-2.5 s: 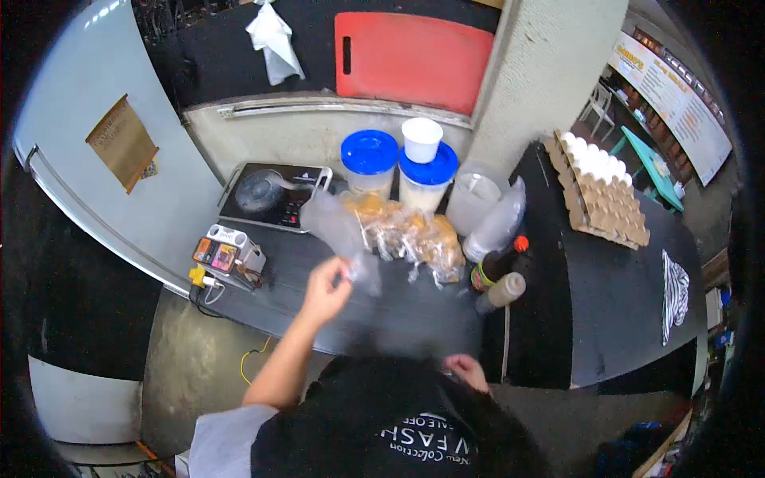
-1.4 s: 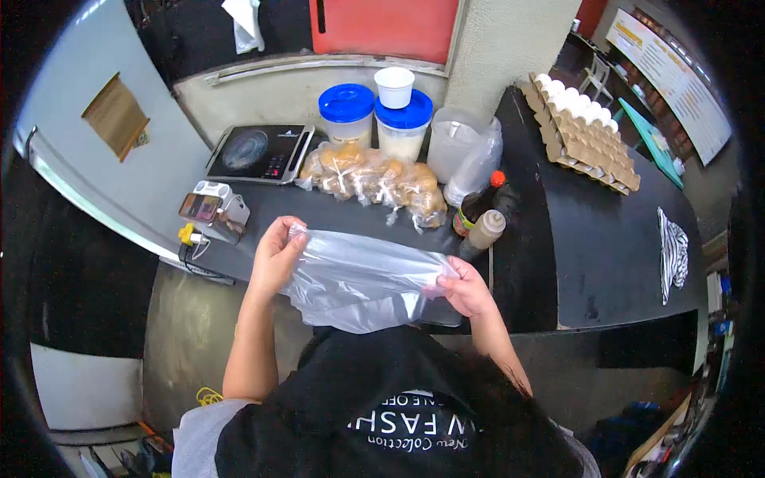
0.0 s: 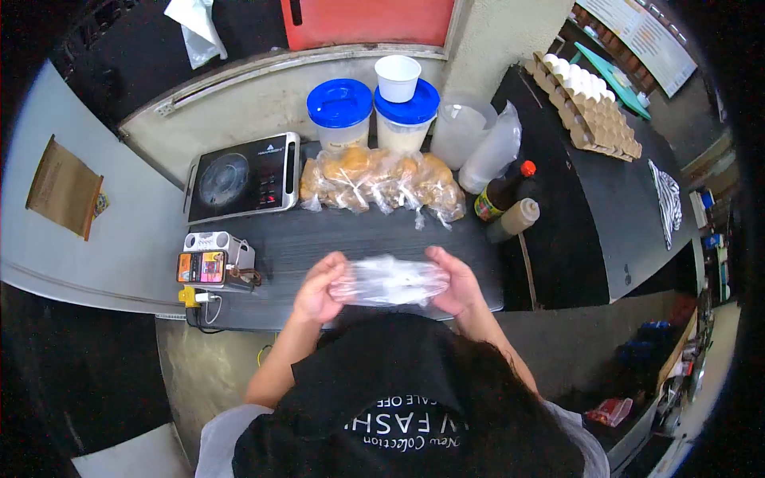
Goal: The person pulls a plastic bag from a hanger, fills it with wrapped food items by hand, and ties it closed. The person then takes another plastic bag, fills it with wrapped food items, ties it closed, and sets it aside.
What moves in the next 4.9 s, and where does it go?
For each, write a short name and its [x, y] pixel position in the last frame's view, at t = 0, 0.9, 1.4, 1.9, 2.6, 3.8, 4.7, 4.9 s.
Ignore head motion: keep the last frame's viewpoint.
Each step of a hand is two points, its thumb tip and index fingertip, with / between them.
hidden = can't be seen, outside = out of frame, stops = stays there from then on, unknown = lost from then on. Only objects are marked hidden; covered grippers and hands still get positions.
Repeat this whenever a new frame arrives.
clear plastic bag: [388, 282] [392, 282] [390, 267] [356, 280] [325, 303] [349, 275] [398, 262] [399, 264]
plastic-wrapped bun: [349, 164] [349, 164] [349, 164] [349, 164] [343, 162] [384, 217] [390, 267] [392, 267]
left hand: [339, 265]/[338, 271] [388, 276]/[392, 254] [347, 283]/[344, 245] [329, 314]/[312, 283] [313, 338]/[298, 325] [331, 312]/[312, 279] [366, 288]/[370, 256] [363, 293]/[365, 260]
right hand: [435, 251]/[423, 250] [426, 257]/[423, 244] [428, 263]/[418, 239] [380, 182]/[376, 178] [341, 164]/[370, 154] [399, 214]/[389, 208] [394, 267]/[400, 258] [399, 269]/[408, 254]

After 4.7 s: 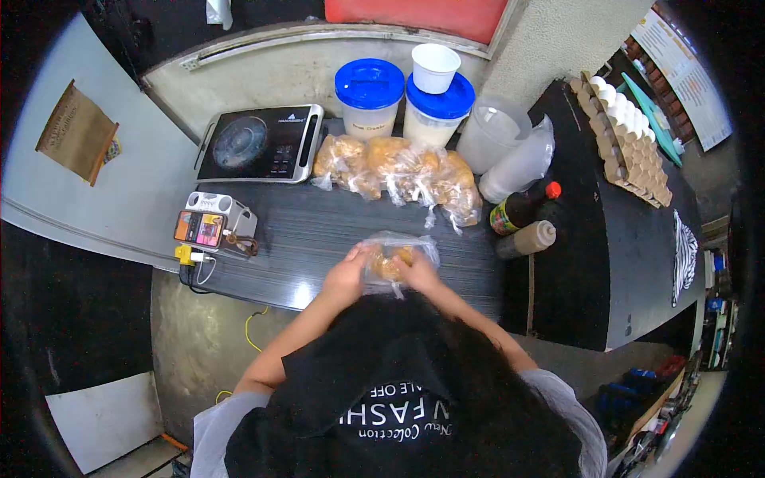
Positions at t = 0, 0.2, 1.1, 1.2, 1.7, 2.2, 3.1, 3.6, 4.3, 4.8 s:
clear plastic bag: [399, 259] [400, 261] [411, 268] [414, 270] [417, 273] [399, 277] [403, 275] [405, 270] [389, 271] [386, 272]
plastic-wrapped bun: [391, 262] [393, 262] [400, 271] [409, 276] [407, 281] [393, 283] [398, 279] hidden hidden hidden
plastic-wrapped bun: [390, 157] [390, 157] [390, 157] [390, 157] [390, 157] [383, 161] [410, 188] [405, 272] [378, 291] [380, 284]
left hand: [361, 279]/[371, 248] [357, 285]/[365, 251] [367, 289]/[373, 249] [364, 287]/[373, 249] [368, 303]/[382, 274] [352, 314]/[357, 285] [350, 304]/[356, 271] [381, 287]/[389, 241] [354, 301]/[358, 286] [335, 308]/[355, 272]
right hand: [395, 263]/[402, 254] [399, 266]/[412, 252] [452, 257]/[459, 254] [462, 256]/[470, 251] [408, 178]/[413, 160] [386, 160]/[405, 151] [431, 184]/[429, 163] [410, 260]/[403, 242] [382, 281]/[374, 270] [386, 279]/[392, 266]

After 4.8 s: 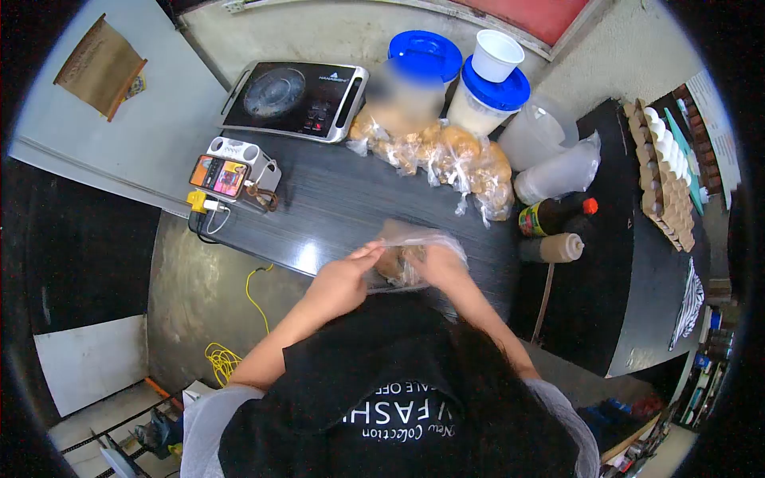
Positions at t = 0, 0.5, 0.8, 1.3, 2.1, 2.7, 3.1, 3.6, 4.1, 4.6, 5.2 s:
clear plastic bag: [416, 253] [425, 257] [423, 256] [415, 254] [422, 251] [433, 249] [438, 256] [443, 258] [448, 256] [444, 259] [432, 264]
plastic-wrapped bun: [402, 263] [417, 266] [416, 265] [409, 264] [418, 259] hidden hidden hidden hidden hidden hidden
plastic-wrapped bun: [491, 176] [492, 179] [488, 178] [490, 173] [495, 248] [429, 257] [441, 259] [443, 262] [450, 254] [450, 253] [441, 272]
left hand: [356, 282]/[384, 248] [364, 286]/[393, 248] [364, 290]/[392, 255] [361, 292]/[387, 266] [366, 273]/[394, 255] [374, 271]/[403, 240] [380, 274]/[409, 249] [387, 279]/[420, 242] [394, 286]/[430, 250] [385, 291]/[423, 260] [373, 299]/[403, 284]
right hand: [411, 260]/[418, 247] [495, 167]/[502, 167] [488, 171]/[501, 167] [486, 160]/[508, 167] [519, 255]/[508, 233] [442, 257]/[432, 248] [460, 259]/[467, 247] [439, 266]/[454, 254] [434, 276]/[440, 255] [423, 275]/[424, 255] [460, 140]/[480, 145]

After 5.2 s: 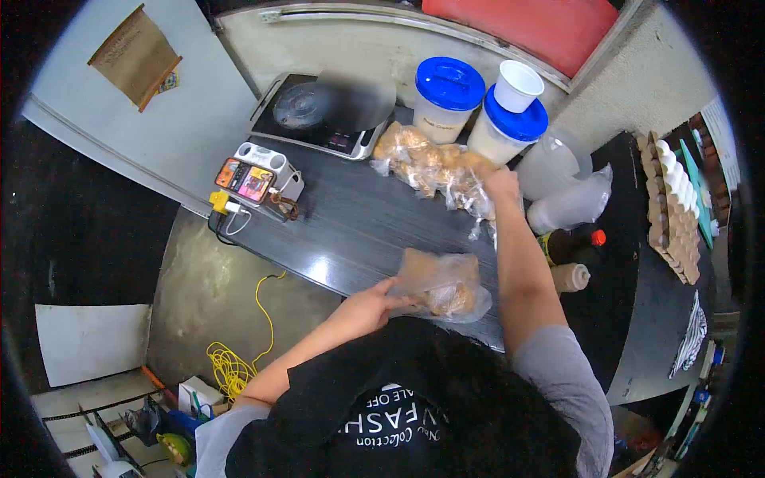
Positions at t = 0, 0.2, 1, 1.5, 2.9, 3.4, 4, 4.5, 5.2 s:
clear plastic bag: [442, 284] [439, 284] [446, 276] [457, 283] [420, 275] [428, 276] [427, 277] [423, 275] [405, 274]
plastic-wrapped bun: [478, 171] [477, 168] [464, 312] [451, 282] hidden hidden hidden hidden hidden
plastic-wrapped bun: [410, 147] [410, 147] [410, 147] [410, 147] [404, 148] [408, 149] [421, 163] [432, 164] [436, 164]
left hand: [383, 313]/[413, 301] [379, 312]/[410, 302] [405, 300]/[434, 253] [406, 310]/[444, 267] [374, 303]/[398, 280] [375, 307]/[393, 288] [376, 305]/[395, 289] [378, 301]/[397, 284] [375, 296]/[397, 289]
right hand: [478, 167]/[497, 173] [471, 176]/[499, 174] [471, 325]/[477, 289] [460, 275]/[469, 262] [394, 159]/[403, 138] [409, 153]/[398, 136] [443, 181]/[437, 148] [445, 180]/[462, 180] [449, 178]/[446, 179]

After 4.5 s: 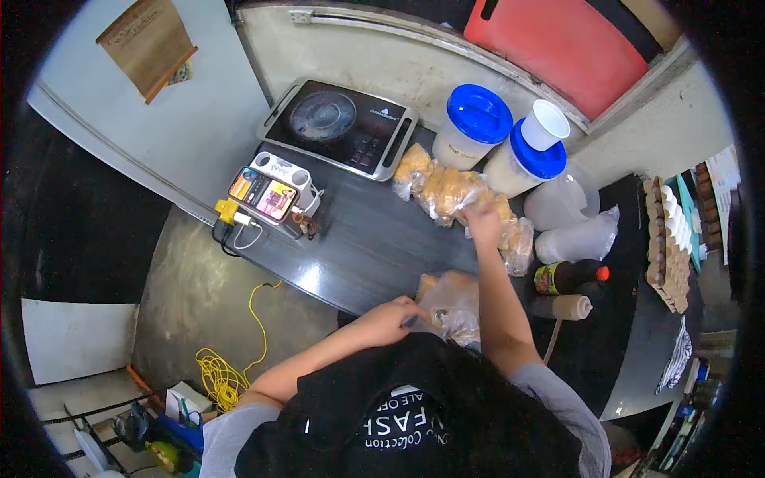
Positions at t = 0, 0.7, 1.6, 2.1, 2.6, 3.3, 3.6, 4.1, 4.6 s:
clear plastic bag: [449, 306] [430, 304] [465, 321] [479, 327] [478, 318] [475, 323] [481, 346] [474, 339] [471, 338]
plastic-wrapped bun: [454, 192] [455, 191] [505, 297] [469, 339] [453, 321] hidden hidden hidden hidden
left hand: [404, 330]/[424, 314] [400, 324]/[421, 318] [417, 327]/[428, 298] [439, 324]/[456, 282] [453, 347]/[481, 329] [420, 340]/[434, 331] [430, 310]/[433, 312] [409, 337]/[432, 325] [397, 347]/[415, 325]
right hand: [468, 210]/[482, 210] [469, 207]/[466, 208] [518, 316]/[520, 303] [482, 346]/[476, 335] [457, 313]/[455, 304] [502, 353]/[500, 349] [522, 362]/[521, 356] [504, 368]/[509, 354] [512, 359]/[516, 354]

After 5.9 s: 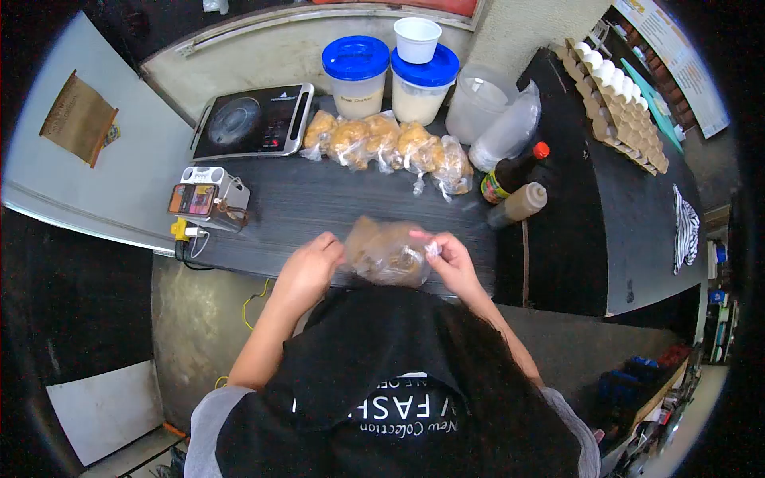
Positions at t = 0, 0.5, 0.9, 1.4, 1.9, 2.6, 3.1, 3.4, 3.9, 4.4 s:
clear plastic bag: [386, 251] [386, 232] [389, 228] [397, 226] [394, 226] [391, 227] [388, 227] [386, 229] [388, 230] [394, 228]
left hand: [339, 261]/[338, 257] [343, 206]/[347, 202] [365, 208]/[365, 205] [387, 220]/[385, 212] [384, 235]/[385, 231] [385, 234]/[386, 230] [376, 247]/[385, 239] [367, 258]/[376, 253] [349, 260]/[349, 259] [372, 215]/[376, 217]
right hand: [427, 255]/[428, 248] [445, 186]/[436, 184] [408, 216]/[402, 205] [391, 223]/[382, 224] [393, 223]/[384, 223] [400, 239]/[399, 227] [398, 239]/[391, 224] [415, 231]/[412, 224] [431, 229]/[433, 229] [393, 246]/[389, 244]

